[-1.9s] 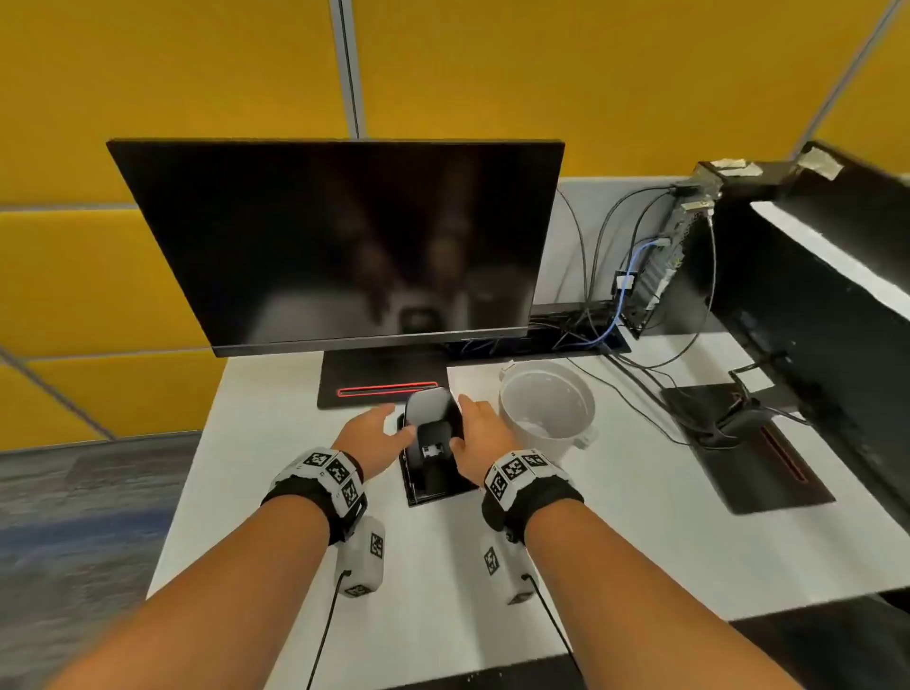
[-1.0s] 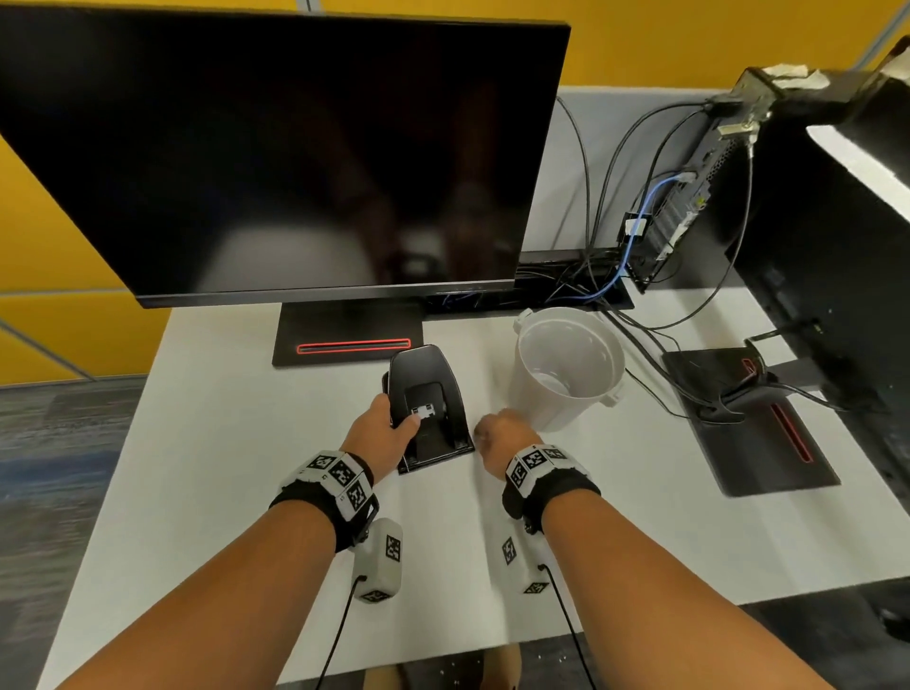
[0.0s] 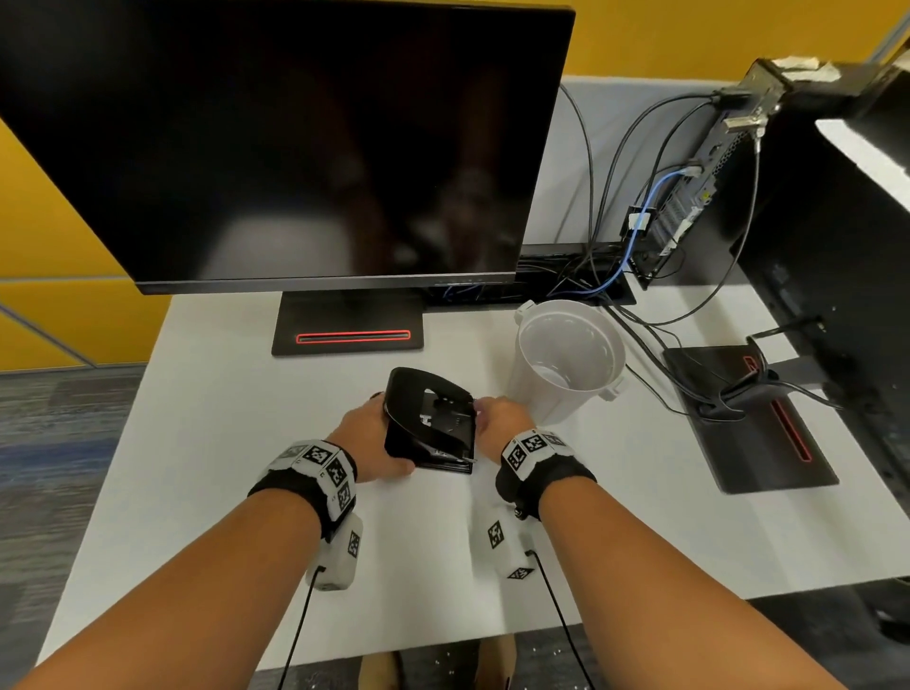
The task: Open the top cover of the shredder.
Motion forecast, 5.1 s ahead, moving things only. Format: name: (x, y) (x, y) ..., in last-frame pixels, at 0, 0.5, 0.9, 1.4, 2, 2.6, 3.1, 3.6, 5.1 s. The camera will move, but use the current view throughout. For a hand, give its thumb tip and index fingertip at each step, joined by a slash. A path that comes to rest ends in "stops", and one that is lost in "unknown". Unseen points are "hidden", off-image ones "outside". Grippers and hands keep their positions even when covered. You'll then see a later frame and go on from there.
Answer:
black hole punch (shredder) body: (429, 420) (426, 423) (424, 423) (411, 427) (425, 419) (436, 422) (436, 426) (434, 426) (430, 436)
left hand: (415, 468)/(408, 422) (411, 389)/(413, 393) (406, 394)/(412, 390) (390, 398)/(401, 397) (419, 397)/(418, 388) (429, 472)/(413, 408) (424, 471)/(424, 437) (424, 475)/(427, 439) (392, 429)/(417, 405)
right hand: (483, 422)/(473, 413) (492, 446)/(476, 434) (480, 427)/(470, 439) (466, 429)/(462, 434) (484, 440)/(480, 427) (497, 440)/(486, 437) (495, 442)/(482, 444) (499, 443)/(480, 444) (463, 431)/(458, 430)

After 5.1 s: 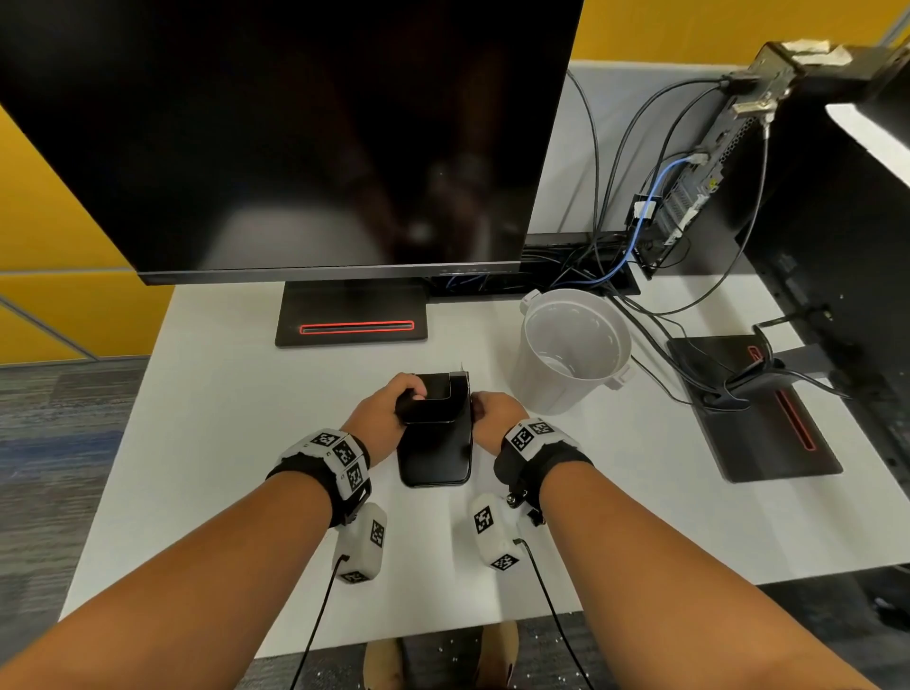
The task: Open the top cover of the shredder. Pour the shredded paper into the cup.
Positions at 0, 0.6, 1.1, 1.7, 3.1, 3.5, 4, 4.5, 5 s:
black hole punch (shredder) body: (435, 425) (446, 423) (443, 422) (441, 419) (439, 406) (428, 358) (439, 364) (432, 370) (433, 373)
left hand: (397, 419)/(422, 395) (409, 434)/(419, 413) (415, 448)/(409, 430) (421, 457)/(409, 437) (429, 451)/(414, 437) (405, 400)/(405, 382) (411, 392)/(413, 376) (408, 396)/(411, 378) (365, 431)/(359, 414)
right hand: (468, 421)/(463, 420) (495, 434)/(496, 426) (505, 423)/(495, 421) (493, 425)/(497, 430) (495, 440)/(495, 442) (481, 391)/(481, 363) (483, 393)/(474, 387) (481, 401)/(473, 393) (497, 433)/(501, 429)

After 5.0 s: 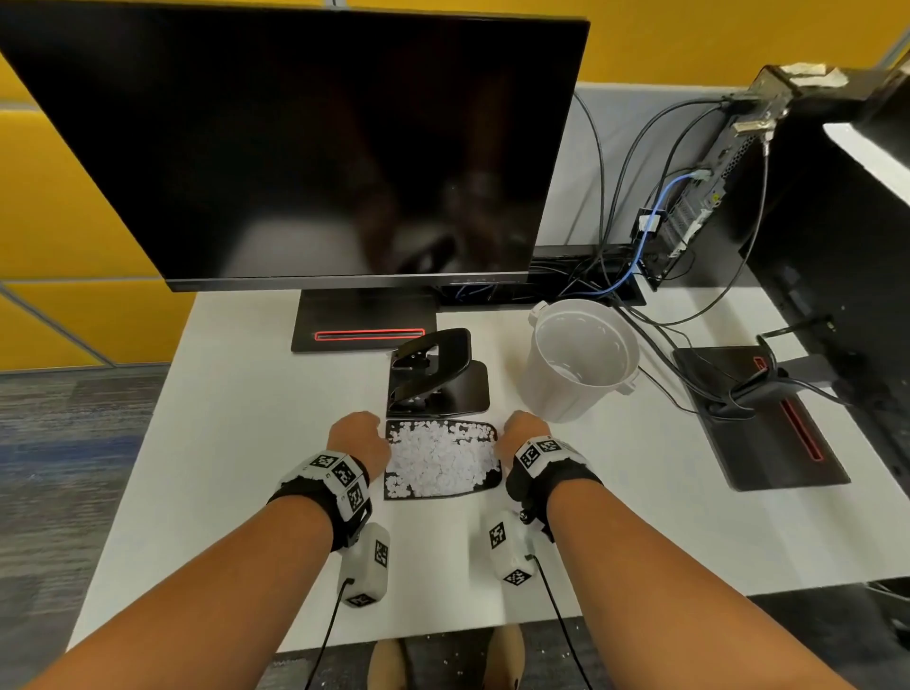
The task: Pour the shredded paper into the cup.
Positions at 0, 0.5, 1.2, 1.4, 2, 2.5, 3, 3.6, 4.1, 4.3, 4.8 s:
black plastic waste tray: (442, 458) (438, 457) (445, 356) (458, 342) (564, 296) (567, 304) (527, 289) (547, 292) stops
left hand: (376, 435)/(371, 418) (372, 450)/(376, 435) (371, 373)/(398, 358) (387, 349)/(409, 335) (534, 312)/(545, 303) (543, 316)/(558, 305) (496, 300)/(499, 284) (510, 320)/(517, 301) (511, 319)/(518, 301) (512, 324)/(516, 302) (516, 329)/(518, 297)
right hand: (505, 438)/(509, 435) (502, 440)/(496, 436) (496, 364)/(507, 367) (522, 347)/(518, 348) (615, 291)/(610, 292) (626, 311)/(611, 323) (592, 306)/(581, 310) (591, 298)/(587, 322) (584, 291)/(585, 321) (580, 299)/(594, 325) (578, 311)/(607, 319)

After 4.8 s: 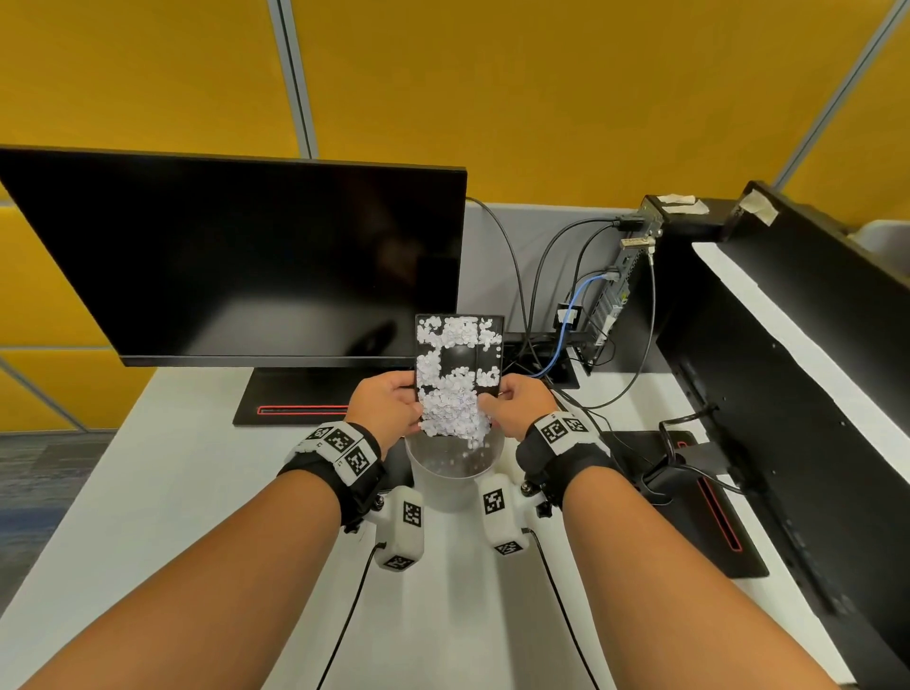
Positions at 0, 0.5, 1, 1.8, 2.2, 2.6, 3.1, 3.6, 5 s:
left hand: (421, 410)/(428, 381) (423, 420)/(430, 382) (434, 369)/(438, 378) (416, 407)/(432, 389) (416, 414)/(430, 391) (420, 410)/(433, 391) (416, 401)/(427, 387) (414, 423)/(433, 388) (425, 390)/(432, 374)
right hand: (481, 395)/(503, 404) (489, 399)/(506, 402) (493, 398)/(507, 402) (493, 414)/(497, 405) (475, 396)/(487, 407) (482, 402)/(482, 402) (492, 421)/(484, 405) (488, 398)/(477, 403) (464, 387)/(469, 377)

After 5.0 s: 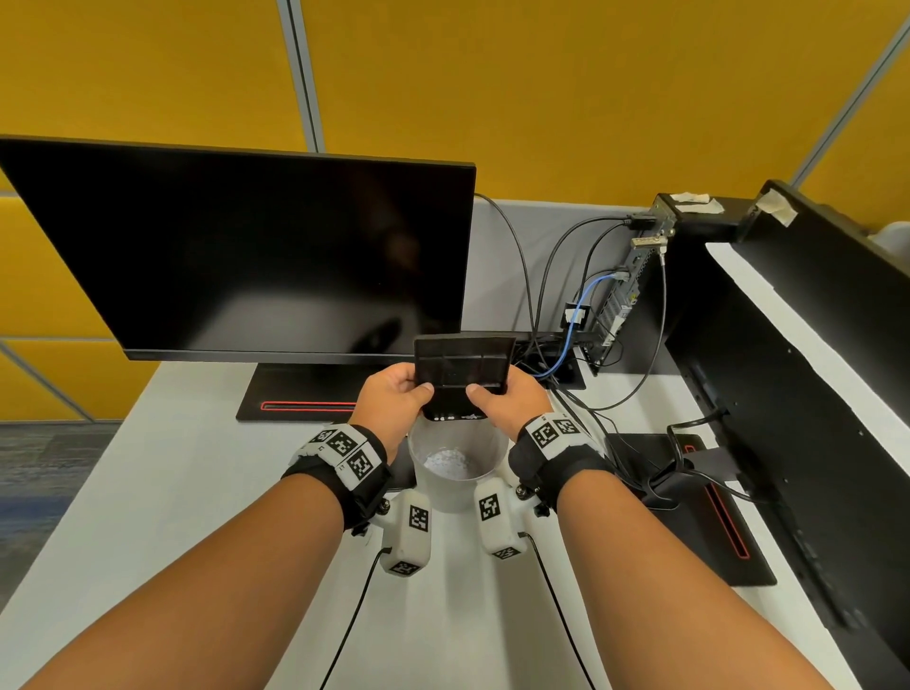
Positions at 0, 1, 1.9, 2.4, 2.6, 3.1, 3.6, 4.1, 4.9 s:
black plastic waste tray: (462, 376) (460, 355) (458, 364) (466, 361) (472, 359) (473, 368) (476, 376) (474, 395) (463, 391)
right hand: (469, 387)/(474, 377) (484, 379)/(474, 372) (484, 377)/(478, 378) (490, 354)/(497, 342) (515, 361)/(512, 356) (519, 363)/(517, 365) (525, 367)/(519, 368) (525, 382)/(515, 383) (517, 395)/(518, 397)

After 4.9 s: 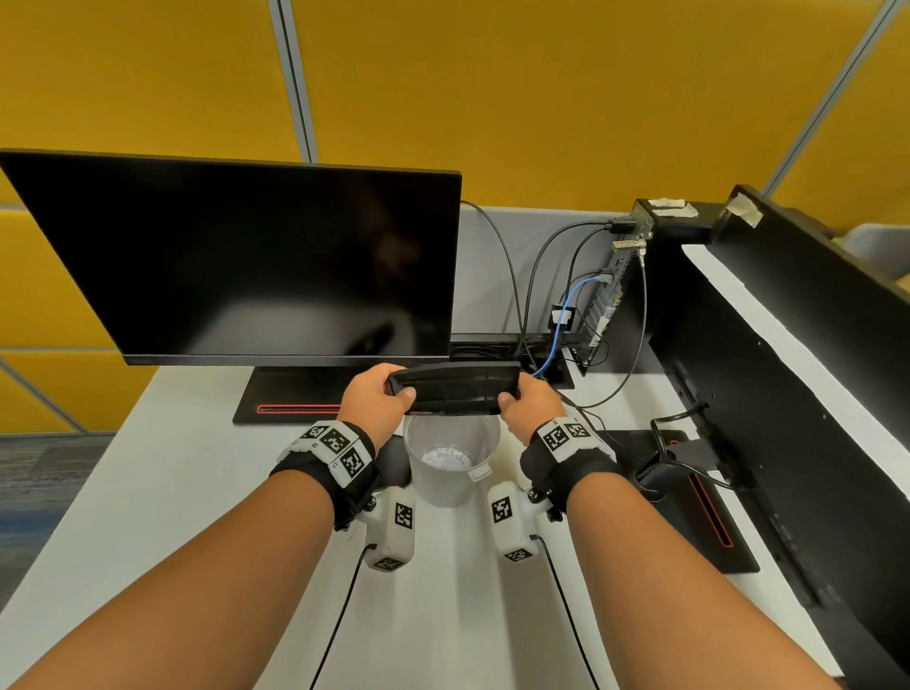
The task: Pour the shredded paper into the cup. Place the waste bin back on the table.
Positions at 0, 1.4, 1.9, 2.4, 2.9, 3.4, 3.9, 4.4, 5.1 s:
black plastic waste tray: (454, 388) (449, 382) (454, 364) (427, 368) (347, 387) (302, 472) (327, 531) (346, 536) (362, 529)
left hand: (410, 390)/(412, 375) (415, 352)/(424, 336) (404, 377)/(416, 366) (372, 372)/(373, 364) (281, 397)/(303, 375) (241, 470)/(253, 453) (278, 522)/(271, 507) (303, 529)/(296, 515) (329, 515)/(309, 505)
right hand: (505, 391)/(507, 394) (474, 353)/(473, 356) (502, 353)/(501, 330) (489, 361)/(483, 364) (414, 369)/(414, 376) (361, 458)/(363, 467) (388, 523)/(394, 496) (407, 523)/(406, 505) (414, 509)/(420, 493)

